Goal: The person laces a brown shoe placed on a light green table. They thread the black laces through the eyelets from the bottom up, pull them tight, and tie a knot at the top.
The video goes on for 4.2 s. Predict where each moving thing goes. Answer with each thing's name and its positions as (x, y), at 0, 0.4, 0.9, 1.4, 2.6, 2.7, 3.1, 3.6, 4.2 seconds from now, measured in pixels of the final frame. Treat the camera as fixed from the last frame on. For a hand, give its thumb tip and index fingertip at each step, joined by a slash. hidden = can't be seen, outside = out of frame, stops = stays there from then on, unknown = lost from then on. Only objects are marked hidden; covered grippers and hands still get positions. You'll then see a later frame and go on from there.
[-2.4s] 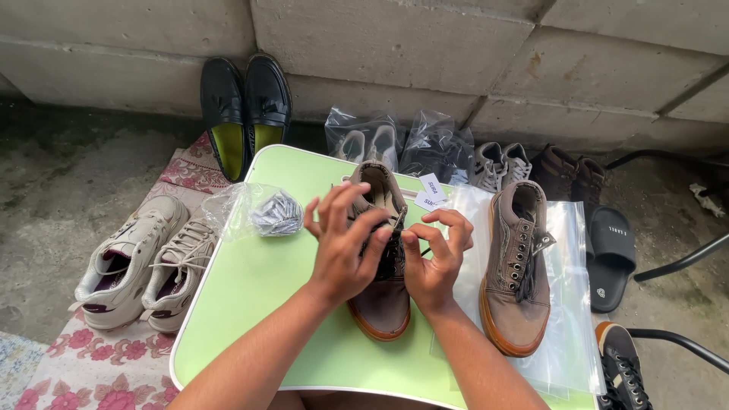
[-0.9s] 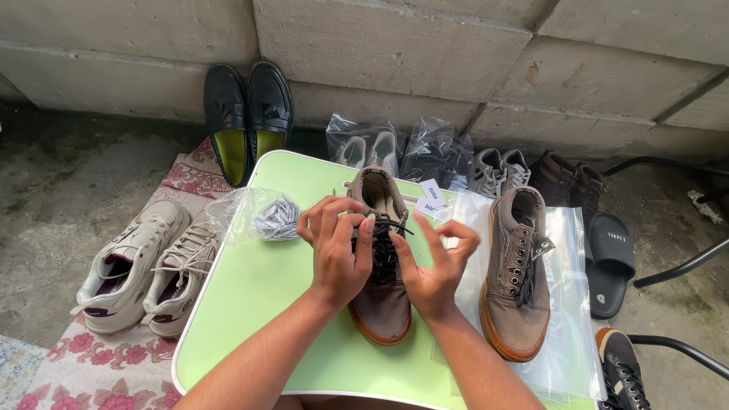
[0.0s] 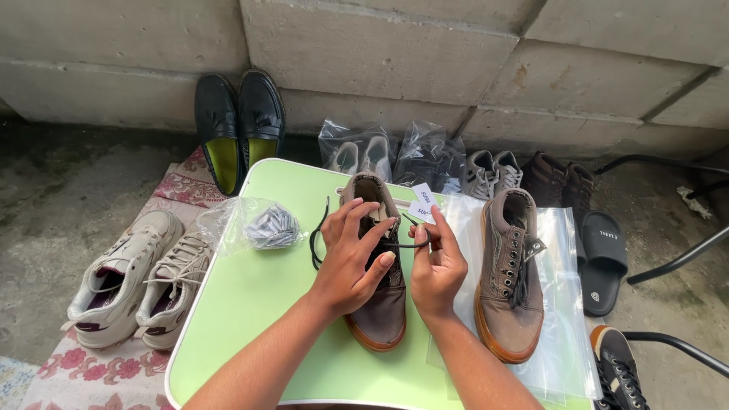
left hand: (396, 254)/(394, 220) (396, 252)/(396, 224) (390, 241)/(396, 215) (386, 230)/(395, 220) (391, 234)/(387, 224) (391, 235)/(387, 221) (389, 233)/(390, 223) (389, 232)/(386, 232) (382, 224)/(385, 221)
right hand: (421, 231)/(428, 212) (416, 230)/(416, 223) (408, 230)/(409, 228) (396, 232)/(404, 231) (390, 233)/(394, 231) (390, 232)/(395, 230) (394, 232)/(396, 224) (393, 234)/(391, 216) (396, 233)/(395, 226)

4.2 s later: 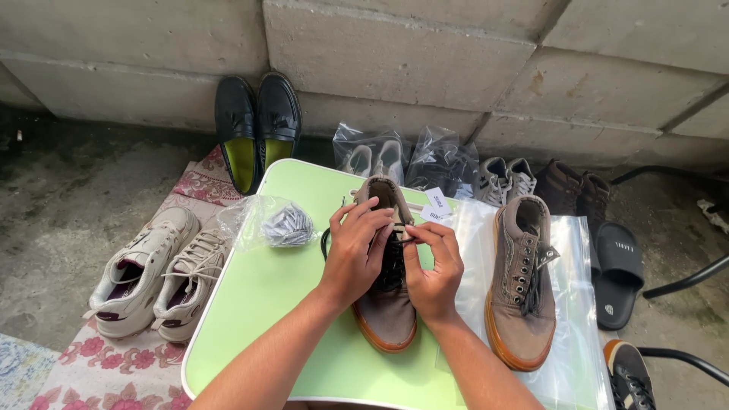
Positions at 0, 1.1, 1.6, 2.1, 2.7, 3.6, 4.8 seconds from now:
left hand: (392, 225)/(395, 223) (378, 217)/(382, 212) (380, 223)/(384, 216) (373, 221)/(376, 230) (393, 228)/(381, 236) (380, 221)/(379, 234) (388, 226)/(381, 231)
right hand: (406, 235)/(405, 228) (401, 233)/(394, 227) (396, 235)/(397, 238) (395, 240)/(394, 238) (398, 240)/(395, 238) (408, 239)/(397, 228) (403, 230)/(404, 222)

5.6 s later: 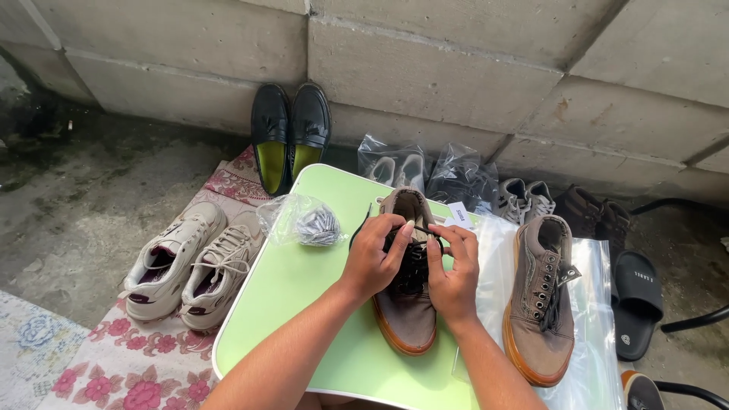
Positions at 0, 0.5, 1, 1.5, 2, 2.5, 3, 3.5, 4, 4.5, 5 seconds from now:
left hand: (411, 226)/(408, 231) (405, 224)/(406, 229) (420, 233)/(414, 234) (415, 231)/(409, 237) (419, 236)/(410, 243) (425, 239)/(415, 240) (427, 242)/(414, 245) (422, 237)/(411, 241) (426, 240)/(422, 237) (425, 242)/(421, 241) (424, 240)/(420, 225)
right hand: (430, 238)/(429, 226) (435, 238)/(428, 233) (426, 242)/(429, 215) (438, 241)/(431, 252) (430, 241)/(426, 250) (429, 240)/(423, 247) (426, 249)/(418, 249) (430, 243)/(424, 245) stops

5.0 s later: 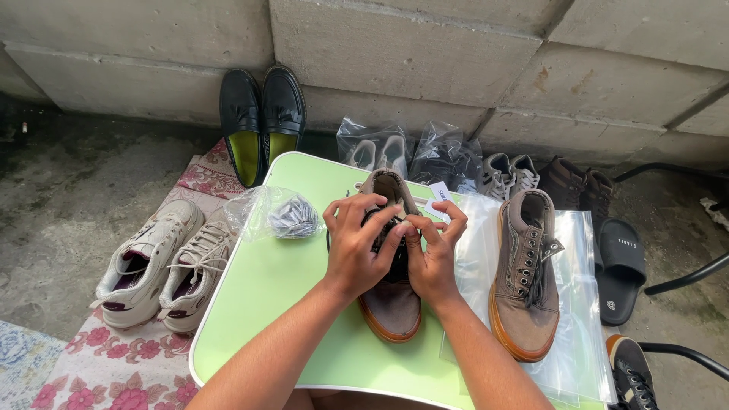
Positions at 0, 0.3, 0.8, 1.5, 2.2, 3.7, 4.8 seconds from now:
left hand: (405, 223)/(399, 209) (399, 220)/(394, 223) (408, 228)/(404, 229) (381, 217)/(384, 222) (382, 219)/(384, 223) (384, 218)/(388, 226) (382, 212)/(391, 209)
right hand: (406, 224)/(402, 226) (408, 223)/(403, 224) (411, 229)/(406, 234) (415, 220)/(409, 228) (410, 224)/(407, 232) (393, 232)/(400, 221) (425, 224)/(410, 206)

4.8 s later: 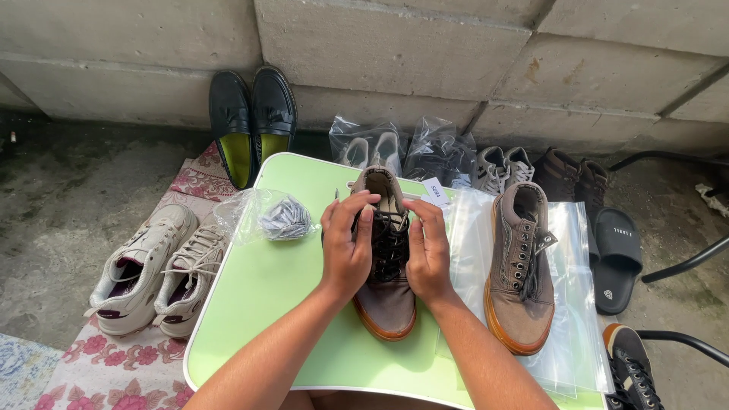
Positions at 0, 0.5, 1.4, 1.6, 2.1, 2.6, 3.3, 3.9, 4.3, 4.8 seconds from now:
left hand: (371, 209)/(380, 207) (388, 224)/(380, 223) (382, 227)/(377, 224) (391, 238)/(375, 232) (390, 227)/(387, 228) (376, 213)/(382, 221) (405, 240)/(403, 221) (391, 221)/(392, 220) (384, 216)/(387, 215) (382, 214)/(384, 220)
right hand: (415, 220)/(399, 202) (403, 233)/(397, 208) (402, 229)/(406, 223) (410, 225)/(409, 218) (404, 229)/(409, 226) (418, 223)/(404, 197) (410, 231)/(403, 235) (410, 224)/(399, 212) stops

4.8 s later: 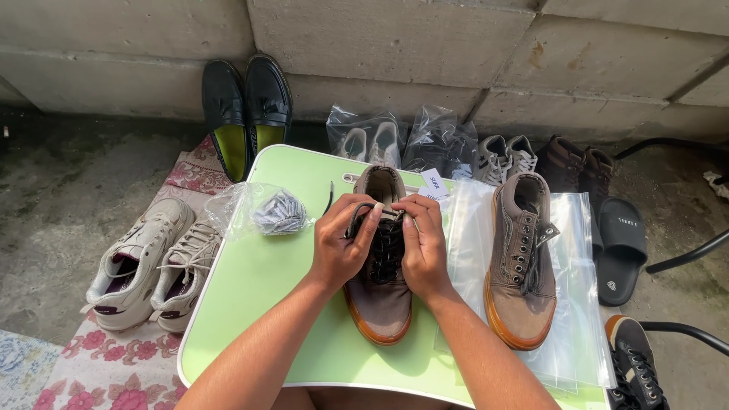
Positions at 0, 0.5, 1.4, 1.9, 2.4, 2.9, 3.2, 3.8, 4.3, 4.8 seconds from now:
left hand: (378, 207)/(380, 214) (385, 213)/(385, 211) (401, 224)/(390, 197) (392, 215)/(393, 208) (391, 212)/(393, 208) (384, 209)/(387, 211) (387, 214)/(389, 216) (386, 215)/(388, 220) stops
right hand: (409, 215)/(391, 204) (410, 217)/(391, 203) (400, 220)/(390, 210) (395, 218)/(386, 204) (401, 215)/(393, 217) (409, 215)/(401, 215) (394, 221)/(387, 212) (395, 220)/(392, 213) (394, 225)/(391, 216) (397, 219)/(398, 222)

